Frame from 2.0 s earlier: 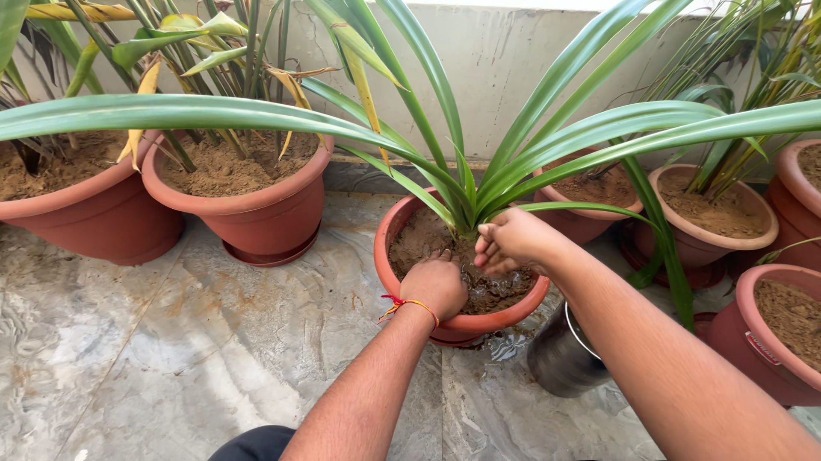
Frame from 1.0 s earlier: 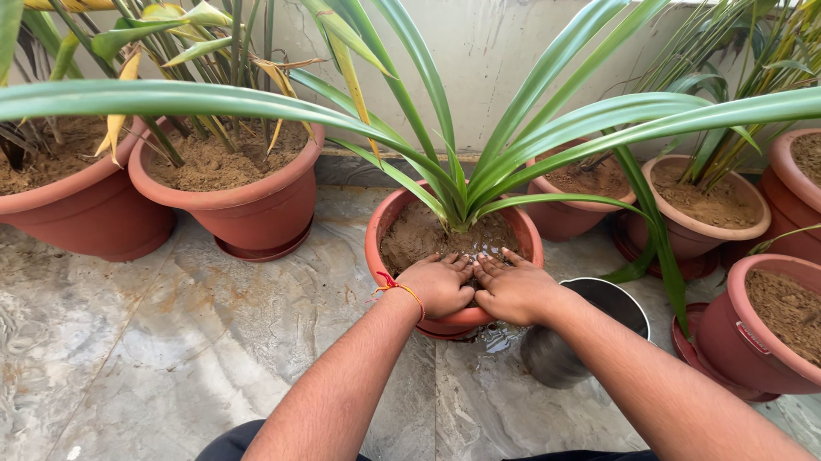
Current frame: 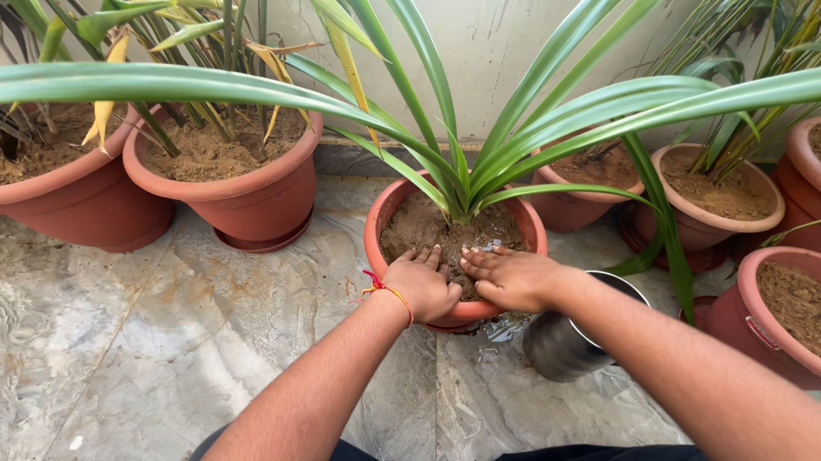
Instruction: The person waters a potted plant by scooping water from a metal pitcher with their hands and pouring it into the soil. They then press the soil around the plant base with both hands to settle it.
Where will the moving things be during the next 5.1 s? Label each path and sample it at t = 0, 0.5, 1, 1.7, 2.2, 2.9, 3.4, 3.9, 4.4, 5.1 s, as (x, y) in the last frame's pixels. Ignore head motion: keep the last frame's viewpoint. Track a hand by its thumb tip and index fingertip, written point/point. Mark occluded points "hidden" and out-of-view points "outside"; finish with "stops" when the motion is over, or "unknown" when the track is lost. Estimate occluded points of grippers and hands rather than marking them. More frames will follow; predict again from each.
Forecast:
small steel cup: hidden hidden hidden (735, 405) (784, 454) (719, 313) (635, 276) (605, 318) hidden hidden
left hand: (453, 287)/(440, 266) (432, 264)/(427, 248) (445, 258)/(433, 231) (681, 342)/(689, 294) (693, 376)/(710, 341) (567, 319)/(573, 295) (571, 319)/(577, 297) (449, 237)/(442, 242) (434, 269)/(426, 240) (412, 248)/(429, 228)
right hand: (480, 285)/(465, 262) (462, 294)/(446, 274) (502, 251)/(499, 235) (738, 373)/(749, 356) (763, 457)/outside (662, 316)/(661, 302) (636, 301)/(624, 261) (576, 262)/(579, 253) (484, 266)/(486, 235) (467, 265)/(441, 257)

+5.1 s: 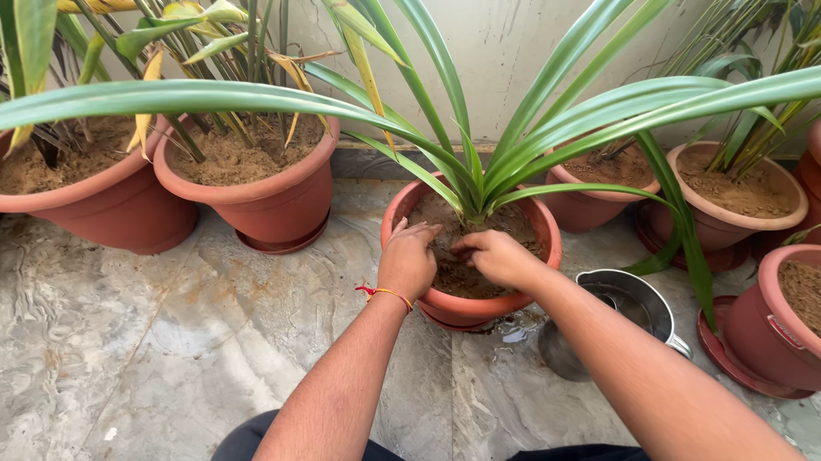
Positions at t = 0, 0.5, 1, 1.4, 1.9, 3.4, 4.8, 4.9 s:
small steel cup: hidden (598, 303) (598, 303) (598, 303) (598, 303) hidden (552, 219) (528, 211)
left hand: (423, 248)/(440, 228) (416, 238)/(423, 211) (400, 240)/(397, 208) (400, 239)/(399, 208) (409, 237)/(403, 206) (470, 279)/(456, 254) (471, 275)/(455, 241) (470, 281)/(456, 244)
right hand: (478, 264)/(451, 257) (450, 275)/(433, 265) (444, 271)/(424, 252) (417, 246)/(409, 241) (457, 290)/(456, 284) (552, 242)/(553, 247) (545, 228)/(577, 171) (524, 218)/(545, 170)

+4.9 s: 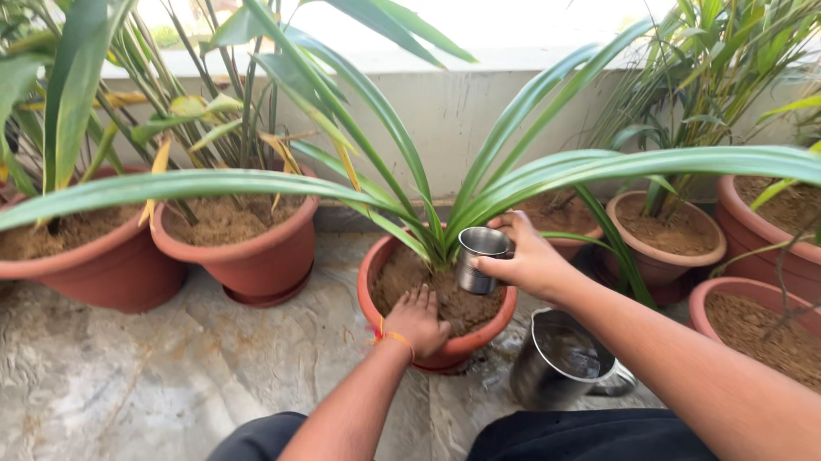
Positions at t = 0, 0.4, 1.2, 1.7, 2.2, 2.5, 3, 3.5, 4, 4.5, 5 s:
small steel cup: (481, 259) (459, 228) (452, 207) (446, 208) (447, 198) (447, 199) (445, 200) (446, 202) (451, 202) (452, 204) (458, 195)
left hand: (442, 323)/(428, 290) (432, 268)/(421, 244) (427, 231)/(420, 228) (428, 231)/(423, 232) (418, 239)/(419, 238) (429, 244)/(420, 235) (436, 238)/(422, 231) (435, 234)/(422, 231) (430, 243)/(433, 245) (437, 244)/(447, 248) (447, 243)/(426, 246)
right hand: (476, 264)/(493, 224) (452, 239)/(475, 189) (441, 229)/(466, 173) (440, 229)/(454, 180) (444, 223)/(452, 169) (444, 224)/(452, 170) (444, 226)/(448, 173) (447, 229)/(447, 174) (449, 229)/(457, 172) (452, 230)/(456, 175) (457, 218)/(467, 164)

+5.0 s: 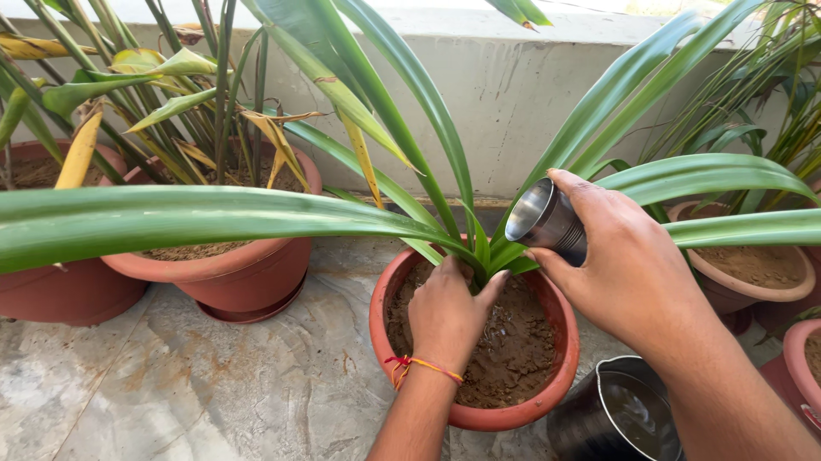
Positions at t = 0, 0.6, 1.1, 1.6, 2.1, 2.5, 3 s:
small steel cup: (545, 220) (534, 220) (516, 207) (507, 207) (500, 207) (503, 207) (561, 217)
left hand: (499, 275)/(464, 273) (477, 255)/(464, 285) stops
right hand: (536, 256)/(560, 168) (530, 258)/(542, 174) (512, 246)/(520, 161) (502, 247)/(507, 159) (497, 247)/(498, 161) (498, 246)/(509, 158) (555, 224)/(578, 165)

